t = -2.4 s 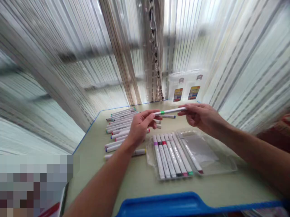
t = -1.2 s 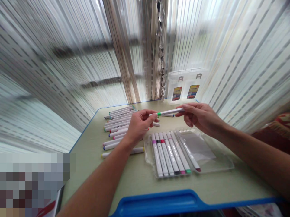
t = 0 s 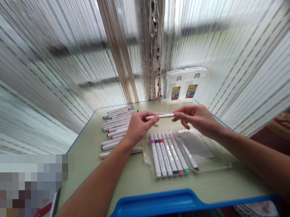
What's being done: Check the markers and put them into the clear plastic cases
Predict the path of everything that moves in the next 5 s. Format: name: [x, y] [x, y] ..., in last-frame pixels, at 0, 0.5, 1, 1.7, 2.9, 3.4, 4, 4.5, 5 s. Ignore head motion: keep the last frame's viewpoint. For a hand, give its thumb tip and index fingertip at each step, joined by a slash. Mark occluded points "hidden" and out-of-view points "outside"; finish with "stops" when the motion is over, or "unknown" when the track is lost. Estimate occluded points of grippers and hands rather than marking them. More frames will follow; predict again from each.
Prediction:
white marker with green band: [162, 116] [170, 122] [167, 117] [164, 114] [170, 111] [166, 111] [164, 114] [163, 117] [169, 123]
left hand: [163, 119]/[159, 118] [171, 124]/[167, 124] [165, 119]/[163, 118] [157, 114]/[158, 115] [160, 119]/[162, 114] [155, 114]/[157, 113] [158, 116]/[154, 118] [162, 119]/[159, 119] [169, 125]/[164, 125]
right hand: [173, 116]/[173, 118] [168, 126]/[171, 125] [170, 119]/[168, 118] [178, 110]/[169, 109] [180, 104]/[178, 108] [180, 105]/[178, 109] [178, 110]/[177, 113] [175, 114]/[176, 117] [168, 127]/[172, 125]

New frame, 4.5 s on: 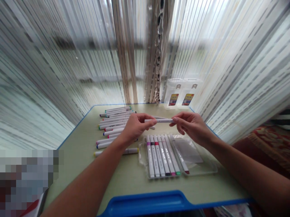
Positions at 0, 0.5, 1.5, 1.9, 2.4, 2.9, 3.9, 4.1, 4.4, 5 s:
white marker with green band: [161, 121] [166, 127] [162, 122] [164, 120] [164, 116] [165, 114] [162, 117] [162, 119] [164, 124] [166, 124]
left hand: [160, 122]/[156, 122] [166, 128]/[161, 128] [157, 121]/[158, 123] [155, 119]/[156, 121] [152, 116]/[155, 117] [152, 116]/[156, 113] [157, 119]/[155, 118] [159, 122]/[154, 120] [165, 126]/[162, 126] [166, 126]/[164, 128]
right hand: [172, 119]/[173, 122] [165, 130]/[168, 129] [170, 125]/[165, 122] [174, 119]/[167, 117] [177, 113]/[172, 113] [178, 111]/[174, 113] [174, 115]/[172, 120] [172, 119]/[172, 122] [168, 127]/[169, 125] [168, 126]/[168, 125]

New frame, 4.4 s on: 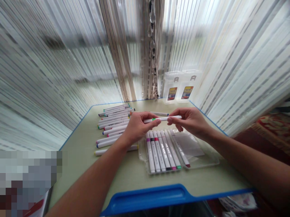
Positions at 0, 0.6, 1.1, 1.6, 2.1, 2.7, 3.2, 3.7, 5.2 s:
white marker with green band: [162, 119] [164, 119] [165, 115] [164, 109] [166, 110] [165, 110] [160, 115] [164, 120] [162, 114]
left hand: [163, 121]/[160, 121] [164, 121]/[163, 123] [159, 117]/[159, 118] [152, 113]/[155, 110] [157, 118]/[158, 111] [154, 113]/[155, 112] [157, 117]/[154, 117] [164, 122]/[159, 123] [156, 113]/[154, 118]
right hand: [166, 122]/[168, 120] [166, 121]/[166, 120] [173, 110]/[167, 111] [177, 104]/[172, 105] [177, 105]/[172, 107] [176, 105]/[173, 108] [170, 114]/[168, 114] [166, 124]/[166, 121] [173, 108]/[167, 111]

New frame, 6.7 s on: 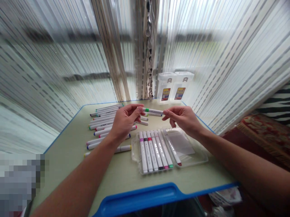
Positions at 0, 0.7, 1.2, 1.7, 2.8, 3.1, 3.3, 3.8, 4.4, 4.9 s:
white marker with green band: [152, 111] [158, 121] [163, 119] [166, 124] [152, 110] [158, 108] [160, 110] [162, 115] [166, 117] [166, 114]
left hand: [145, 107]/[144, 107] [162, 120]/[159, 114] [164, 124]/[168, 117] [164, 128]/[173, 120] [142, 106]/[139, 106] [147, 110]/[144, 111] [153, 117]/[152, 115] [158, 123]/[160, 122] [161, 128]/[162, 125] [164, 128]/[163, 128]
right hand: [163, 112]/[163, 117] [157, 131]/[159, 134] [159, 125]/[155, 121] [159, 124]/[155, 120] [163, 114]/[161, 117] [170, 105]/[168, 111] [172, 103]/[171, 110] [173, 103]/[171, 110] [176, 100]/[170, 106] [166, 114]/[163, 112]

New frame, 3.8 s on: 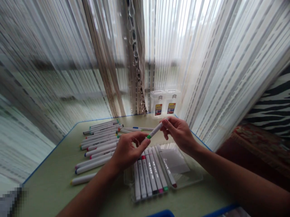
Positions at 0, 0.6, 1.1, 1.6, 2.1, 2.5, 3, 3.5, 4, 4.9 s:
white marker with green band: [154, 131] [158, 133] [157, 131] [156, 138] [156, 146] [156, 147] [158, 141] [157, 128] [144, 132] [174, 152]
left hand: [151, 140]/[152, 139] [153, 145]/[155, 141] [156, 145]/[157, 145] [155, 144]/[155, 141] [154, 145]/[155, 142] [154, 145]/[156, 142] [154, 145]/[155, 142] [150, 138]/[150, 138] [139, 128]/[138, 128] [170, 164]/[171, 158]
right hand: [162, 121]/[162, 126] [165, 118]/[161, 122] [157, 132]/[155, 129] [155, 144]/[153, 140] [154, 149]/[153, 145] [154, 150]/[153, 144] [155, 147]/[155, 142] [163, 124]/[165, 123] [154, 140]/[157, 138] [165, 141]/[163, 132]

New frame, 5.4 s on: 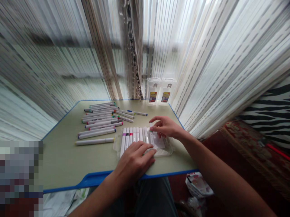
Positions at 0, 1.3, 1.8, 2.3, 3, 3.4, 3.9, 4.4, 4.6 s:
white marker with green band: [153, 139] [150, 138] [148, 141] stops
white marker with green band: [126, 119] [126, 119] [126, 119] [123, 118] [131, 108] [128, 112] [129, 120] stops
white marker with blue band: [137, 113] [137, 113] [137, 113] [137, 113] [137, 113] [137, 113] [137, 113] [132, 113] [127, 104]
left hand: [153, 158]/[157, 152] [153, 156]/[156, 153] [152, 159]/[155, 156] [119, 103]/[123, 105] [119, 104]/[122, 104] [122, 105]/[122, 108] [123, 115]/[127, 117] [124, 112]/[125, 114] [129, 104]/[130, 107]
right hand: [148, 130]/[149, 125] [148, 133]/[147, 129] [148, 124]/[149, 125] [129, 121]/[129, 121] [136, 114]/[139, 116] [133, 119]/[135, 120] [137, 122]/[135, 123] [141, 115]/[140, 117] [137, 112]/[138, 112]

